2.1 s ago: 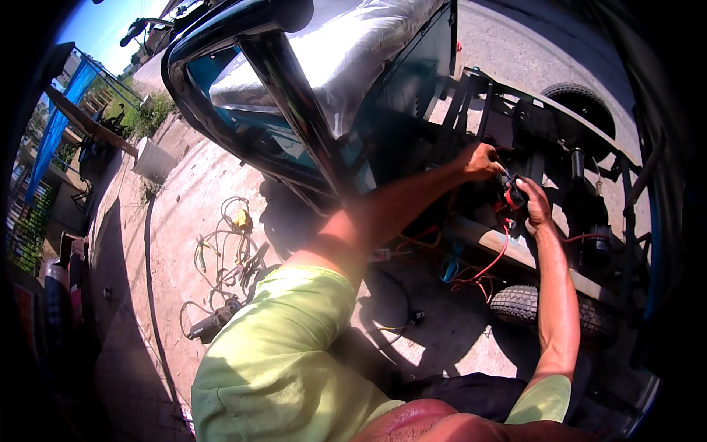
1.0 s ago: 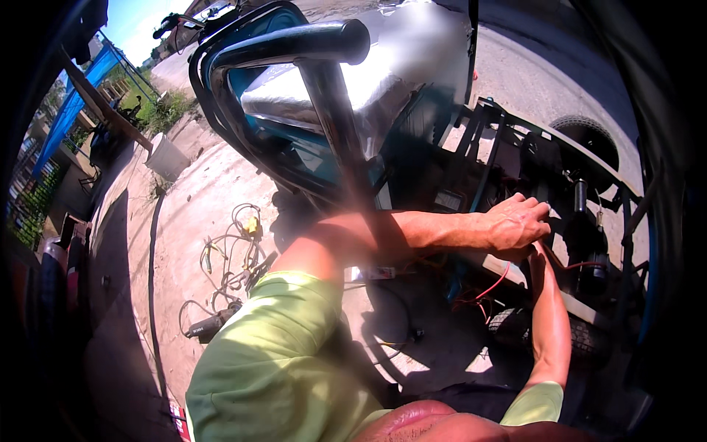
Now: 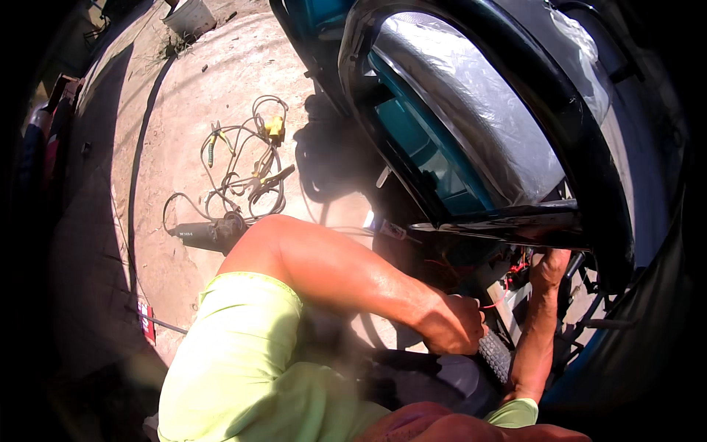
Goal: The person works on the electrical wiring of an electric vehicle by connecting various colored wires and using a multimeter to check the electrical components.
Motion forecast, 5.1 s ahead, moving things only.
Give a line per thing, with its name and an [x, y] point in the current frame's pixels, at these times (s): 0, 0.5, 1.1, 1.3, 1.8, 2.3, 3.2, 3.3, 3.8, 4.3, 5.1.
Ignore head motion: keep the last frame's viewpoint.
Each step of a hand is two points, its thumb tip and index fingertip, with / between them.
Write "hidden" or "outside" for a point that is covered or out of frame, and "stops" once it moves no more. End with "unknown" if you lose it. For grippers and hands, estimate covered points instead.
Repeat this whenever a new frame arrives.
left hand: [449, 341]/[457, 338] [407, 331]/[414, 316] [302, 239]/[306, 229] [249, 227]/[255, 222] outside unknown
right hand: [544, 233]/[540, 217] [532, 220]/[527, 205] [527, 225]/[513, 228] [526, 228]/[510, 235] [482, 296]/[453, 303] [448, 330]/[425, 351] [368, 226]/[346, 247] [339, 221]/[317, 235] outside unknown

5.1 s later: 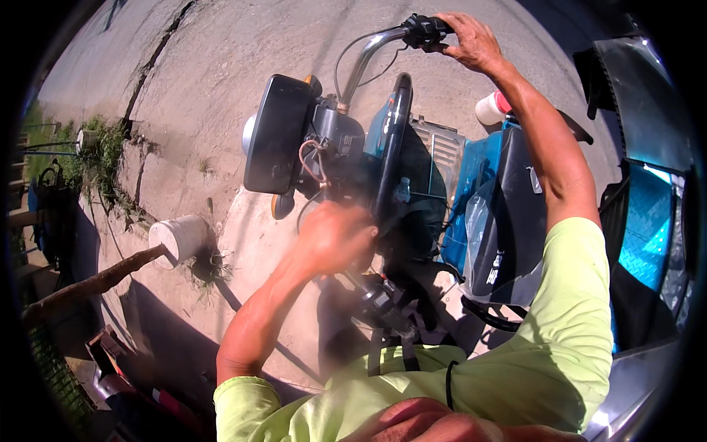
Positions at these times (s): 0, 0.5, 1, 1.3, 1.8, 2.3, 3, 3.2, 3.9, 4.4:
right hand: [437, 45]/[434, 15] [437, 43]/[436, 13] [440, 44]/[437, 14] [438, 41]/[437, 12] [439, 39]/[437, 12] [441, 36]/[437, 12] [446, 31]/[430, 18] [438, 42]/[430, 18] stops

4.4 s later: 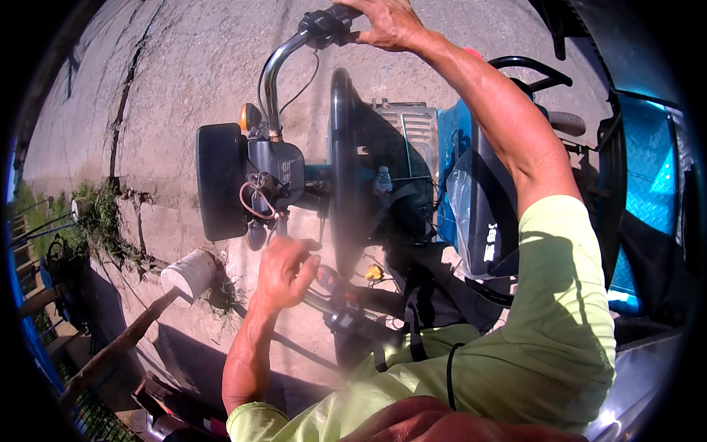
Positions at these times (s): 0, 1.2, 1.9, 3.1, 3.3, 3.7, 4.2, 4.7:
left hand: [315, 258]/[314, 247] [315, 259]/[314, 247] [314, 259]/[314, 247] [313, 256]/[314, 246] [318, 249]/[318, 241] [322, 236]/[321, 231] [313, 222]/[307, 223] [266, 255]/[261, 237]
right hand: [355, 27]/outside [355, 32]/[349, 13] [351, 32]/outside [356, 30]/outside [380, 60]/[387, 30] [451, 254]/[456, 242] [396, 353]/[398, 348] [416, 385]/[417, 380]

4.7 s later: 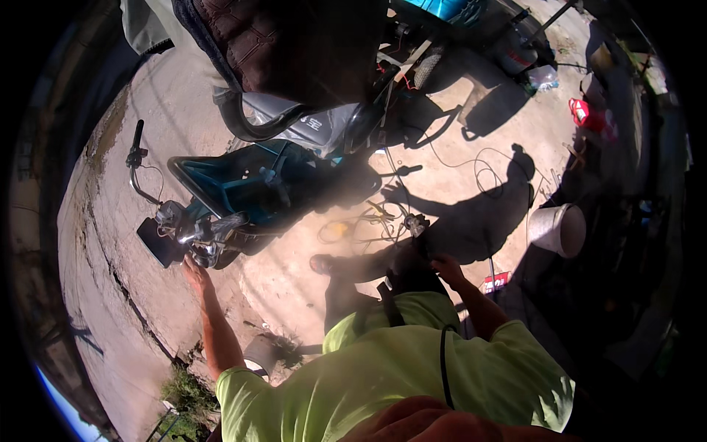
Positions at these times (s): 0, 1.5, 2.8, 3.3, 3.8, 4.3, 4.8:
bundle of colored harness wires: hidden hidden hidden hidden hidden [382, 58] [365, 65]
left hand: [191, 253]/[193, 252] [305, 333]/[308, 332] [415, 290]/[414, 286] [430, 258]/[427, 257] [407, 183]/[400, 187] [428, 119]/[426, 119] [420, 114]/[420, 112]
right hand: [433, 262]/[432, 259] [448, 295]/[446, 293] [500, 200]/[504, 200] [519, 196]/[516, 191] [501, 176]/[503, 177] [408, 93]/[408, 93] [369, 68]/[368, 64]

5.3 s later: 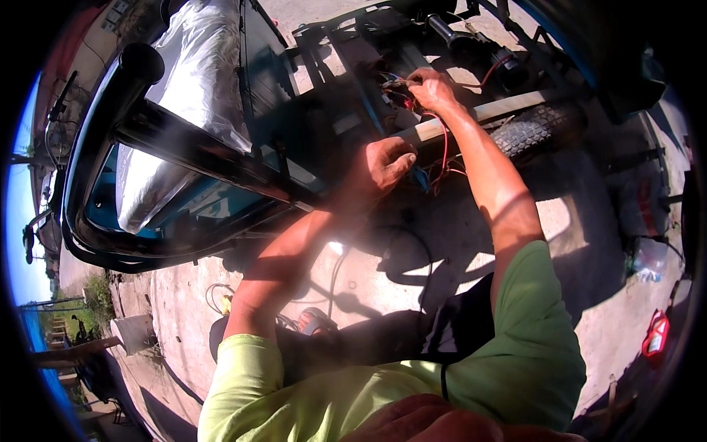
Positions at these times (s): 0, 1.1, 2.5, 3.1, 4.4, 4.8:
bundle of colored harness wires: [394, 86] [374, 84] [372, 87] [369, 88] [369, 88] [378, 90]
left hand: [412, 158]/[409, 155] [364, 85]/[359, 91] [370, 85]/[375, 86] [371, 87]/[372, 87] [344, 90]/[345, 84] [398, 75]/[395, 66]
right hand: [408, 83]/[410, 79] [391, 94]/[390, 90] [382, 93]/[378, 88] [383, 93]/[375, 85] [373, 87]/[373, 84] [377, 80]/[379, 75]

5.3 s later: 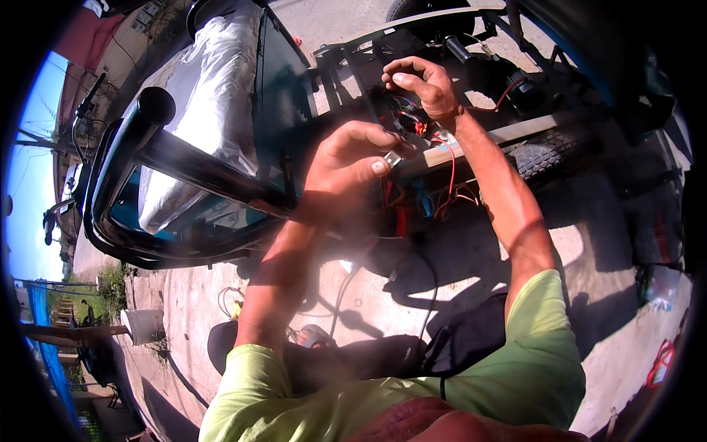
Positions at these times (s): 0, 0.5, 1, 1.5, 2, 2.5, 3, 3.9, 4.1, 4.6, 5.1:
red and black switch with wires and white plug: [421, 128] [366, 233] [380, 238] [367, 235] [392, 172] [358, 101] [174, 77] [91, 152] [126, 133] [139, 134] [138, 140]
plastic-wrapped black hinged seat: [204, 116] [204, 116] [204, 116] [204, 116] [204, 116] [204, 116] [182, 120] [142, 80] [145, 130] stops
left hand: [382, 167]/[387, 141] [322, 197]/[331, 170] [295, 154]/[300, 135] [290, 139]/[295, 124] [332, 204]/[328, 153] [150, 260]/[154, 245] [148, 209]/[146, 193] [94, 37]/outside [139, 88]/[167, 77] [208, 168]/[216, 159] [250, 198]/[262, 195]
right hand: [400, 77]/[387, 71] [357, 183]/[342, 171] [347, 156]/[327, 165] [347, 139]/[327, 166] [370, 67]/[354, 104] outside/[305, 10] [125, 42]/[153, 45] [83, 117]/[108, 114] [100, 98]/[122, 96] [123, 114]/[148, 109] [122, 117]/[146, 114]

